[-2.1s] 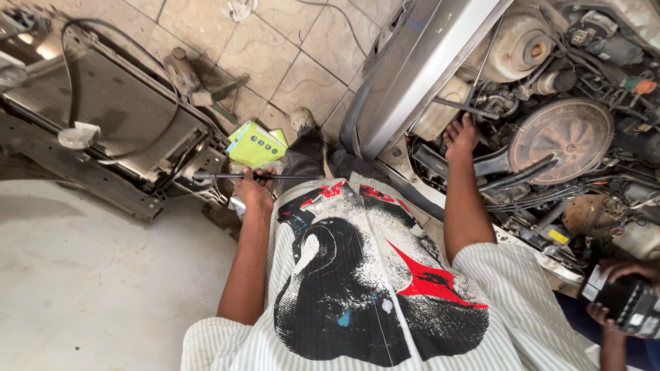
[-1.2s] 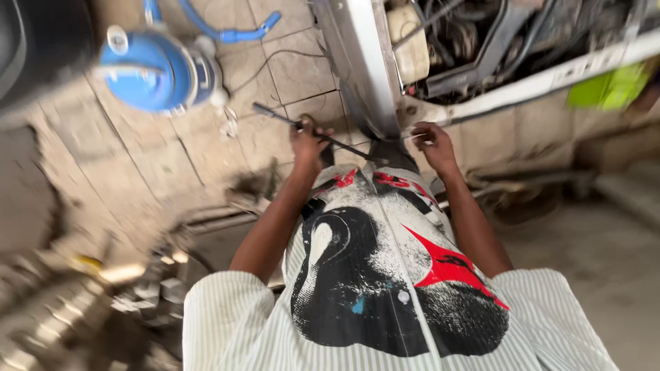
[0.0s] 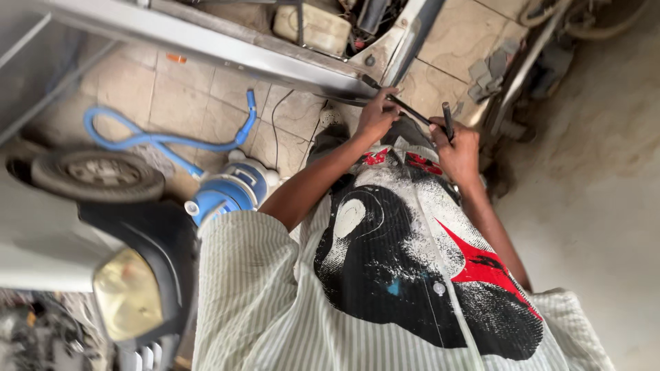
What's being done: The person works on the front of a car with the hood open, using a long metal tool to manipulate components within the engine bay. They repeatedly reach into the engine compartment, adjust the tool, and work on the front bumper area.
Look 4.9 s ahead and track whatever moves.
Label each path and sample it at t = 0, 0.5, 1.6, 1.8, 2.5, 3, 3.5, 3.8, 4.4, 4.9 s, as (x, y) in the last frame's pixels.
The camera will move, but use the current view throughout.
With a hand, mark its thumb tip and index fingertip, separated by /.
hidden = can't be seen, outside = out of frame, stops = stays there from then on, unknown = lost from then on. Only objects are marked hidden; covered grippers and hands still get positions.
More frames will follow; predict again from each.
black T-handle socket wrench: (407, 108) (383, 132) (408, 170) (412, 175) (405, 188) (424, 194) (393, 236) (391, 230) (406, 209) (398, 209)
silver T-handle socket wrench: (297, 15) (297, 15) outside (325, 31) (429, 173) (426, 201) (400, 233) (404, 224) (414, 207) (410, 206)
left hand: (397, 109)/(397, 91) (365, 123)/(372, 113) outside (351, 83)/(362, 74) (410, 190)/(424, 161) (297, 35)/(291, 7) unknown
right hand: (434, 127)/(434, 121) (404, 159)/(402, 152) (419, 188)/(410, 185) (437, 180)/(423, 183) (412, 176)/(411, 170) (428, 202)/(429, 207) (384, 230)/(384, 229) (382, 224)/(383, 223) (396, 217)/(398, 217) (384, 223)/(386, 215)

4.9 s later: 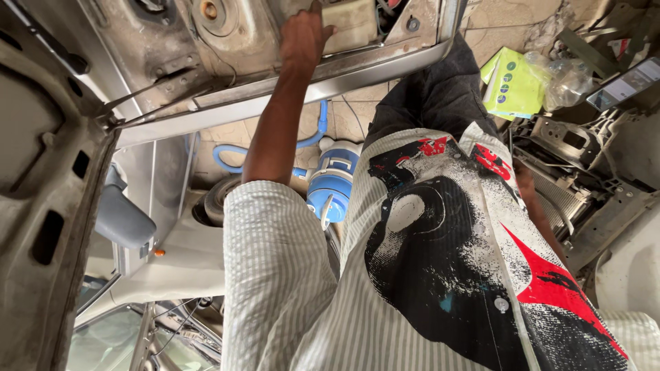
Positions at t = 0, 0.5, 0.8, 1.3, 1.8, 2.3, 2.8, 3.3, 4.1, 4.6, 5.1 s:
black T-handle socket wrench: (510, 142) (510, 145) (510, 146) (511, 140) (510, 142) (508, 140) (510, 139) (508, 142) (508, 141) (504, 145) (525, 120)
silver T-handle socket wrench: (524, 138) (519, 138) (519, 138) (520, 135) (518, 138) (514, 137) (516, 135) (516, 138) (516, 138) (512, 141) (540, 116)
small silver combination spanner: hidden hidden hidden hidden hidden hidden hidden hidden (375, 37) (373, 33) (441, 114)
round cream reservoir cap: hidden hidden (306, 19) (288, 30) (303, 32) (306, 30) hidden hidden (314, 29) stops
left hand: (334, 31)/(310, 4) (324, 29)/(312, 17) (315, 34)/(304, 25) (295, 41)/(292, 25) (308, 29)/(301, 23) (316, 50)/(310, 22) (324, 45)/(309, 25) (330, 39)/(310, 26) (375, 41)/(368, 41) (367, 34)/(371, 28) (460, 88)/(465, 94)
right hand: (495, 165)/(497, 153) (509, 159)/(508, 148) (508, 157)/(507, 149) (508, 156)/(509, 145) (505, 157)/(503, 151) (500, 157)/(503, 148) (511, 156)/(509, 143) (498, 157)/(502, 147) (506, 155)/(509, 145) (503, 159)/(503, 150) (521, 135)/(519, 142)

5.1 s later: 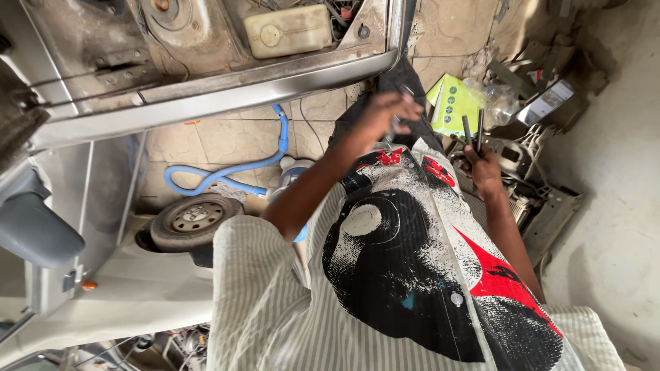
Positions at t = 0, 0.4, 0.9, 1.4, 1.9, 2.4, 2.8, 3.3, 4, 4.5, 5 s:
black T-handle socket wrench: (467, 134) (442, 108) (425, 134) (375, 99) (372, 130) (336, 206) (324, 223) (321, 216) (325, 202) (310, 205) (302, 188)
silver T-handle socket wrench: (480, 130) (452, 100) hidden hidden hidden (327, 207) (315, 223) (317, 220) (325, 206) (304, 199) (289, 181)
small silver combination spanner: (394, 124) (454, 120) (425, 101) (389, 89) (378, 106) (345, 31) (293, 3) outside hidden hidden hidden
left hand: (409, 99)/(414, 106) (461, 120)/(466, 135) (426, 102)/(437, 103) (380, 89)/(394, 86) (349, 128)/(351, 118) (328, 197)/(333, 190) (317, 215)/(325, 207) (320, 215)/(329, 207) (326, 199)/(334, 190) (313, 199)/(308, 190) (286, 191)/(271, 194)
right hand: (465, 147)/(464, 153) (446, 137)/(448, 133) (419, 147)/(420, 122) (413, 111)/(402, 95) (386, 109)/(391, 110) (363, 38)/(352, 39) (298, 16)/(299, 14) outside outside (222, 44)/(216, 35) (307, 162)/(284, 158)

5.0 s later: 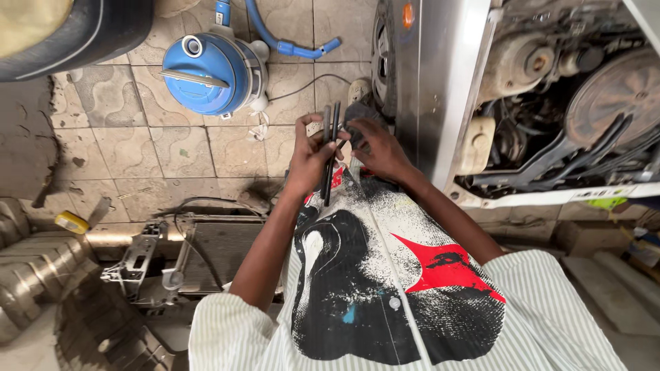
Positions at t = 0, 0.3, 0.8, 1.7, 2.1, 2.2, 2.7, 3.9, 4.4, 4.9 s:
black T-handle socket wrench: (328, 155) (323, 165) (325, 157) (304, 165) (297, 171) (316, 163) (317, 170) (314, 142) (314, 139) (347, 158)
silver T-handle socket wrench: (334, 139) (332, 152) (333, 159) (337, 173) (386, 152) (436, 157) (467, 170) (510, 71) (497, 66) (489, 95)
left hand: (332, 145)/(323, 121) (328, 154)/(333, 135) (337, 176)/(335, 163) (325, 167)/(347, 148) (313, 173)/(336, 172) (311, 168)/(330, 166) (312, 182)/(321, 167) (307, 163)/(312, 152) (312, 158)/(316, 146) (359, 166)/(382, 147)
right hand: (351, 155)/(351, 125) (332, 159)/(329, 141) (330, 172)/(331, 158) (338, 175)/(338, 172) (403, 174)/(398, 162) (424, 175)/(422, 166) (482, 156)/(476, 159) (500, 76)/(508, 77) (486, 86)/(503, 84) (458, 131)/(468, 130)

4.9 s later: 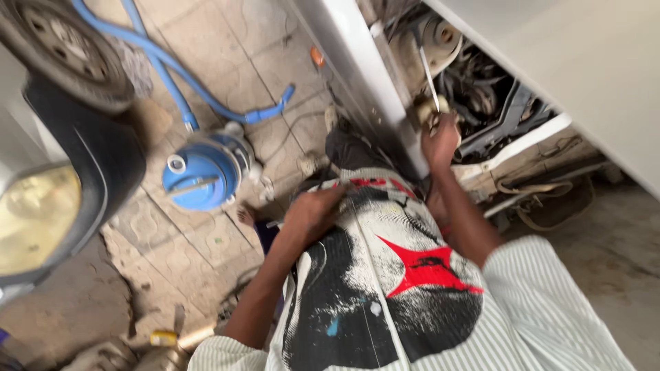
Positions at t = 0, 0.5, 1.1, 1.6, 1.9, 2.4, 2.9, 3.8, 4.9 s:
black T-handle socket wrench: (328, 206) (366, 193) (386, 205) (402, 250) (420, 272) (483, 280) (512, 244) (494, 187) (499, 177)
silver T-handle socket wrench: (430, 80) hidden hidden (422, 97) stops
left hand: (342, 207)/(351, 183) (382, 209)/(404, 209) (381, 200)/(416, 169) (379, 243)/(399, 221) (410, 261)/(425, 252) (476, 276)/(480, 270) (490, 235)/(487, 224) (485, 174)/(487, 167) (491, 170)/(493, 159)
right hand: (425, 119)/(433, 114) (371, 185)/(363, 167) (379, 201)/(382, 195) (403, 241)/(401, 236) (422, 272)/(423, 263) (502, 331)/(497, 316) (542, 272)/(542, 262) (524, 218)/(521, 209) (525, 197)/(521, 190)

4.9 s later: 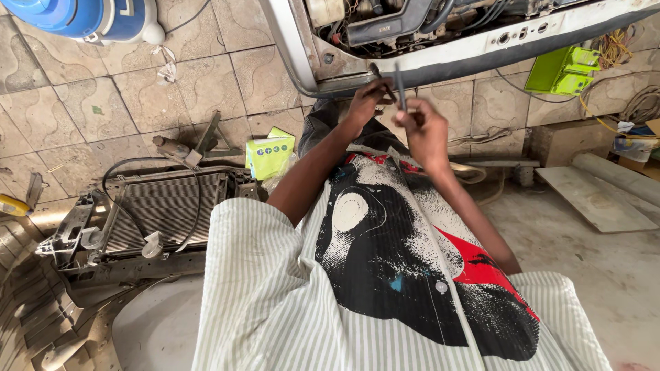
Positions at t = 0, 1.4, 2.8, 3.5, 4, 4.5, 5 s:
black T-handle socket wrench: (388, 91) (386, 76) (380, 68) (382, 70) (380, 74) (384, 77) (386, 79)
right hand: (400, 112)/(400, 104) (398, 89)/(431, 56) (407, 92)/(401, 67) (404, 99)/(398, 85) (405, 102)/(390, 82) (399, 94)/(416, 60) (402, 92)/(427, 74)

